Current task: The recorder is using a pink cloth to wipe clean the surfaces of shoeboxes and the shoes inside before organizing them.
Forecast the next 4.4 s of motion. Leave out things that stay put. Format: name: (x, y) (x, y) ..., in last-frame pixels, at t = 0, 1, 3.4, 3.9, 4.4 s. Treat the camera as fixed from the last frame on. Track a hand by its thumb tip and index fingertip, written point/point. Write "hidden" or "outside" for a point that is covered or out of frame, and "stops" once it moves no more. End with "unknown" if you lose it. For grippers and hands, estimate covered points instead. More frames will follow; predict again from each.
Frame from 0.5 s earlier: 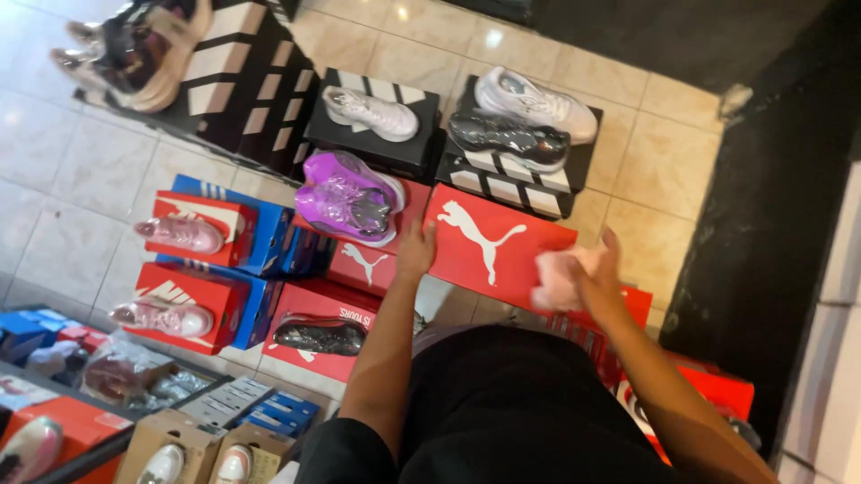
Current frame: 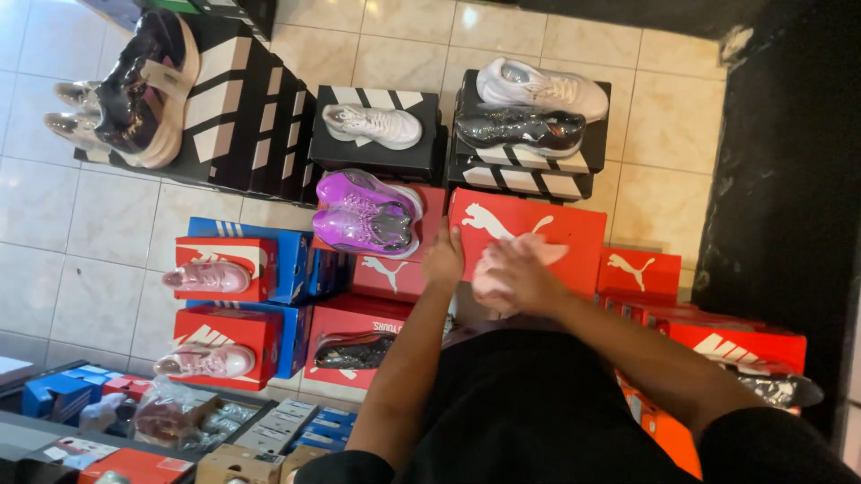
pink cloth: (511, 269) (462, 207) (563, 293) (516, 290) (532, 287)
red Puma shoebox: (527, 242) (513, 253) (513, 245) (506, 239) (509, 238)
right hand: (488, 287)/(484, 262) (451, 188)/(458, 194) (592, 297)/(575, 277) (521, 294)/(514, 280) (527, 273)/(522, 275)

